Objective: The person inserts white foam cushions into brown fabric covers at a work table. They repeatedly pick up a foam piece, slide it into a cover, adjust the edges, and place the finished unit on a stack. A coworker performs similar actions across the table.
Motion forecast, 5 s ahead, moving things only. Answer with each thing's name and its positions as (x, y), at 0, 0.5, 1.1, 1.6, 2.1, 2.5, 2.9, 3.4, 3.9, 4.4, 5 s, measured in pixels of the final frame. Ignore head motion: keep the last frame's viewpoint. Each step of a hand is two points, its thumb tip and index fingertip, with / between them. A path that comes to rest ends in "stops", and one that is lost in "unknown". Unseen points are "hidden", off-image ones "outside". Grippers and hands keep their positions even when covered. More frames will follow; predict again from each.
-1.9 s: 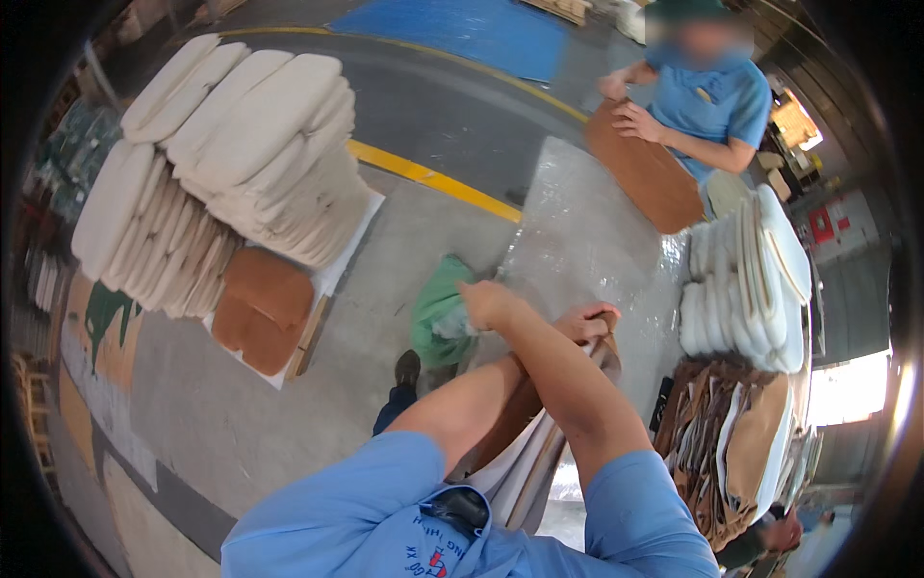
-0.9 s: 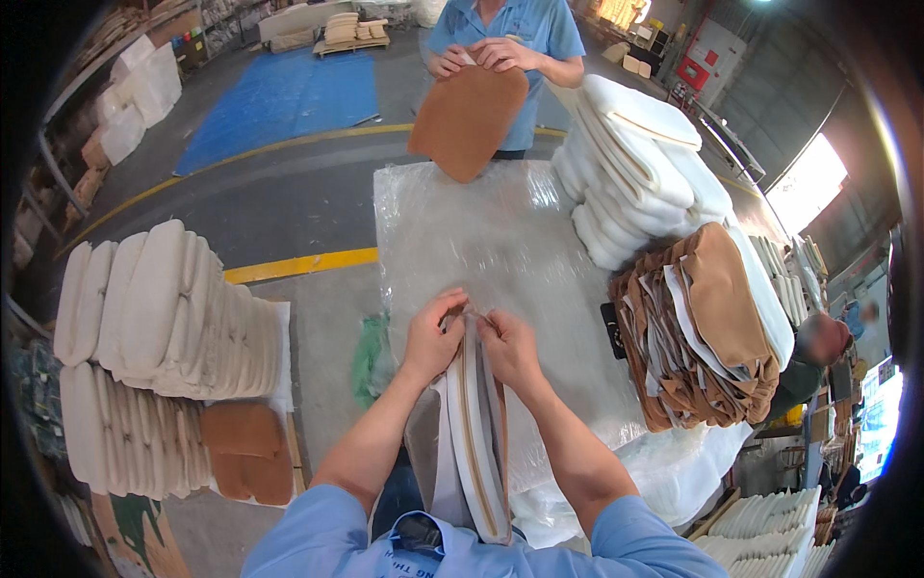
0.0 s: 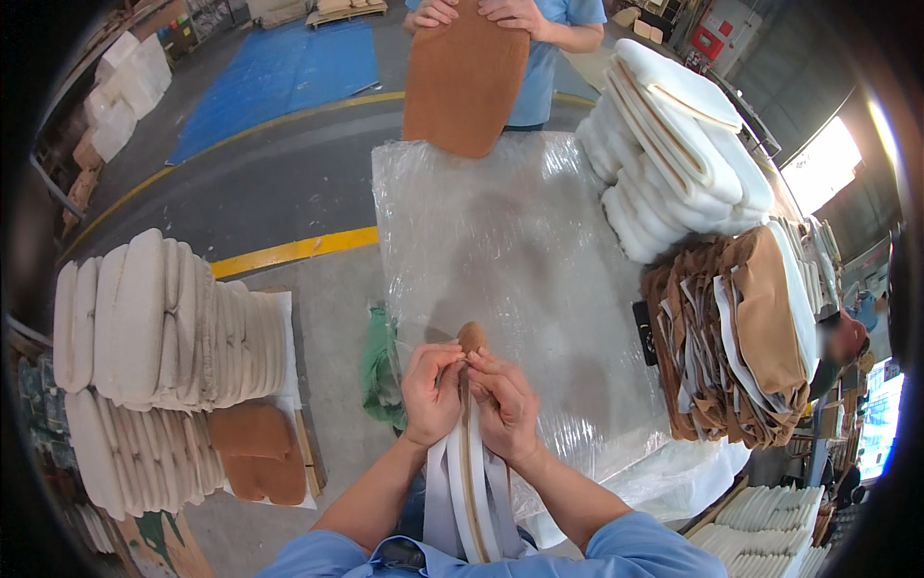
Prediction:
foam cushion in brown fabric cover: (472, 455) (467, 452) (462, 444) (624, 435) (590, 406) (629, 417) (619, 406) (606, 424) (553, 443) (465, 459) (526, 410)
left hand: (455, 362)/(458, 355) (463, 357)/(466, 352) (495, 330)/(493, 308) (626, 515)/(686, 411) (573, 480)/(583, 381) (627, 535)/(613, 385) (696, 331)/(686, 265) (708, 296)/(699, 240) (697, 354)/(665, 252) (413, 540)/(398, 459) (511, 486)/(509, 425)
right hand: (477, 385)/(474, 376) (471, 331)/(464, 319) (509, 308)/(482, 313) (696, 289)/(630, 314) (679, 328)/(603, 326) (716, 349)/(662, 281) (760, 314)/(700, 245) (732, 337)/(704, 258) (646, 368)/(595, 310) (546, 365)/(543, 368) (560, 358)/(581, 334)

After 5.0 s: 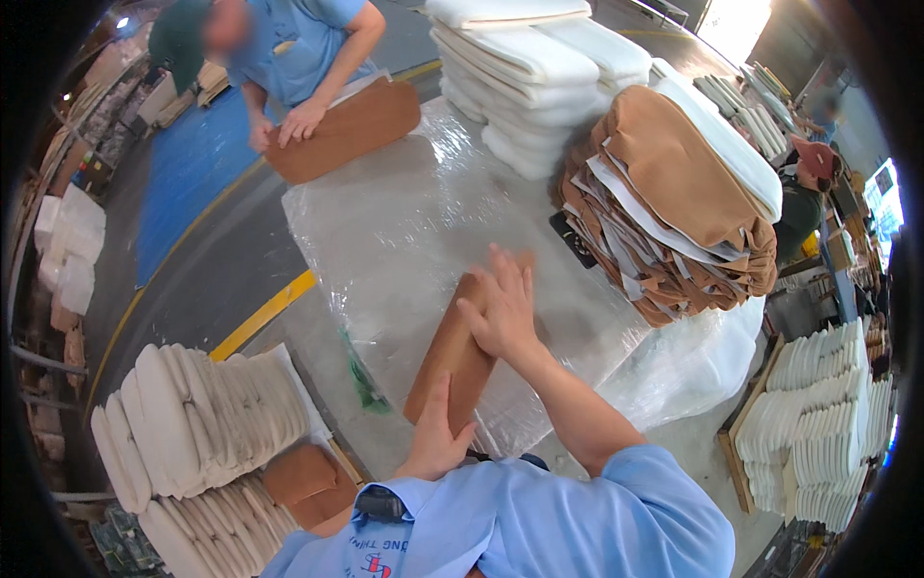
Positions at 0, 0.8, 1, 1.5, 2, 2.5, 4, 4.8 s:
foam cushion in brown fabric cover: (453, 354) (463, 334) (462, 334) (479, 350) (506, 386) (500, 383) (519, 338) (528, 339)
left hand: (472, 425)/(445, 373) (438, 422)/(445, 382) (438, 417)/(434, 372) (414, 376)/(437, 376) (481, 384)/(488, 381) (500, 275)/(499, 266) (516, 274)/(523, 276) (535, 294)/(529, 295)
right hand: (465, 299)/(477, 270) (515, 245)/(493, 257) (516, 242)/(496, 255) (549, 216)/(520, 210) (522, 281)/(520, 255) (509, 261)/(505, 252) (539, 274)/(536, 278) (532, 289)/(535, 290)

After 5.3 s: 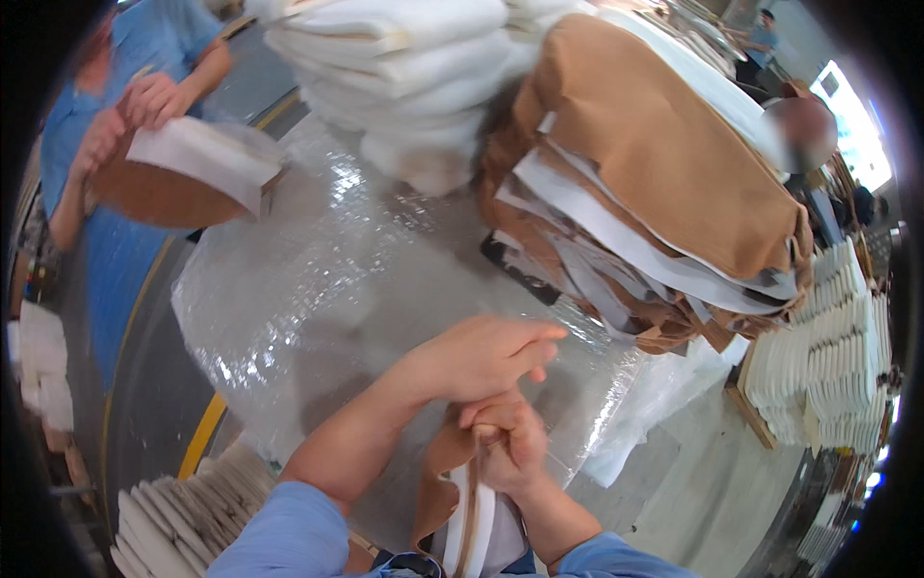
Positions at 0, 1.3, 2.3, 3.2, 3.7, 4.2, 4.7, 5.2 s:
foam cushion in brown fabric cover: (469, 499) (525, 470) (515, 460) (528, 485) (546, 483) (540, 471) (551, 454) (530, 488)
left hand: (537, 344)/(552, 336) (537, 383)/(517, 317) (516, 265)/(524, 260) (543, 296)/(550, 281) (553, 439)/(544, 360) (531, 404)/(539, 382) (544, 438)/(543, 429) (516, 424)/(529, 406)
right hand: (471, 422)/(475, 425) (546, 276)/(496, 267) (588, 272)/(518, 251) (588, 342)/(557, 276) (563, 404)/(575, 348) (550, 389)/(557, 387) (558, 423)/(560, 423) (532, 407)/(527, 393)

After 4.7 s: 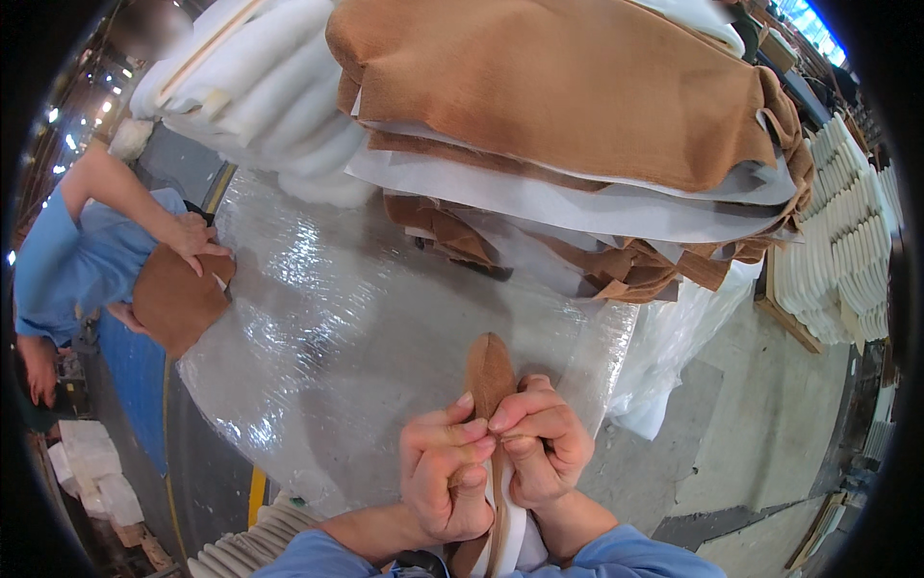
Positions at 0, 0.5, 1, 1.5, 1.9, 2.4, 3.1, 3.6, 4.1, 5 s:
foam cushion in brown fabric cover: (495, 470) (491, 502) (482, 500) (471, 510) (439, 506) (450, 511) (471, 523) (465, 515) (462, 489) (459, 538)
left hand: (479, 454)/(483, 441) (414, 455)/(433, 429) (628, 393)/(631, 358) (451, 314)/(486, 321) (312, 360)/(329, 366) (282, 514)/(303, 509) (343, 519)/(361, 507) (283, 491)/(315, 479) (295, 475)/(329, 470) (334, 487)/(364, 449)
right hand: (500, 432)/(505, 431) (468, 417)/(458, 403) (486, 419)/(479, 418) (464, 407)/(450, 401) (559, 538)/(547, 513) (642, 454)/(590, 430) (611, 472)/(592, 450) (647, 426)/(606, 424) (630, 399)/(599, 408) (433, 544)/(424, 491)

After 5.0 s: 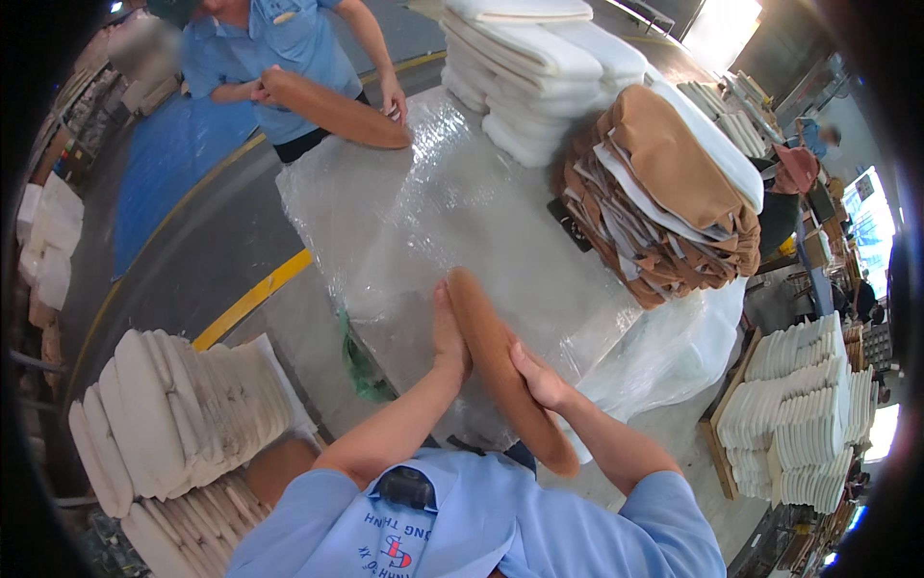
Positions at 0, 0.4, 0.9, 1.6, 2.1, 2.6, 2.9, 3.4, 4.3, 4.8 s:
foam cushion in brown fabric cover: (502, 373) (521, 352) (514, 358) (525, 324) (509, 323) (466, 352) (459, 375) (465, 375) (445, 434) (395, 566)
left hand: (435, 293)/(463, 286) (478, 298)/(497, 290) (491, 317)/(501, 308) (503, 299)/(512, 290) (485, 321)/(488, 310) (399, 353)/(402, 315) (410, 376)/(404, 338) (393, 388)/(384, 351) (408, 453)/(398, 434) outside/(379, 567)
right hand: (513, 343)/(500, 324) (530, 294)/(510, 282) (521, 307)/(507, 289) (550, 320)/(543, 300) (526, 329)/(524, 312) (563, 284)/(583, 263) (521, 316)/(530, 293) (481, 393)/(484, 361) (544, 334)/(537, 327) (447, 476)/(417, 438)

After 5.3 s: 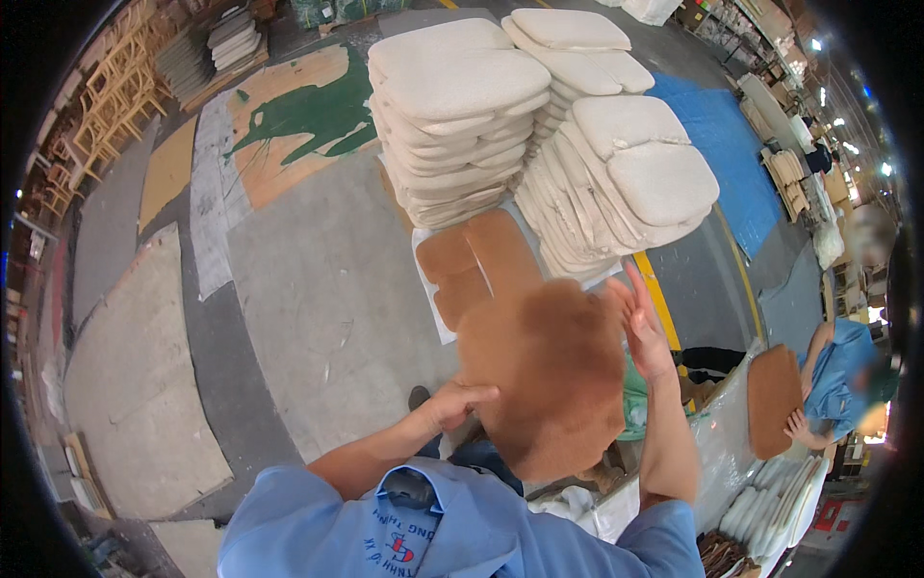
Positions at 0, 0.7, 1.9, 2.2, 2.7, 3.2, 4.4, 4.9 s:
foam cushion in brown fabric cover: (543, 379) (472, 280) (458, 280) (458, 275) (456, 275) (464, 279) stops
left hand: (495, 389)/(501, 364) (430, 285)/(427, 287) (417, 422)/(414, 427) (418, 421)/(415, 428) (421, 419)/(417, 425) (408, 426)/(404, 427) (596, 501)/(593, 493) (619, 517)/(613, 512)
right hand: (623, 329)/(614, 292) (519, 343)/(520, 338) (476, 326)/(482, 328) (473, 325)/(480, 326) (470, 322)/(477, 326) (471, 349)/(474, 352) outside (718, 549)/(713, 541)

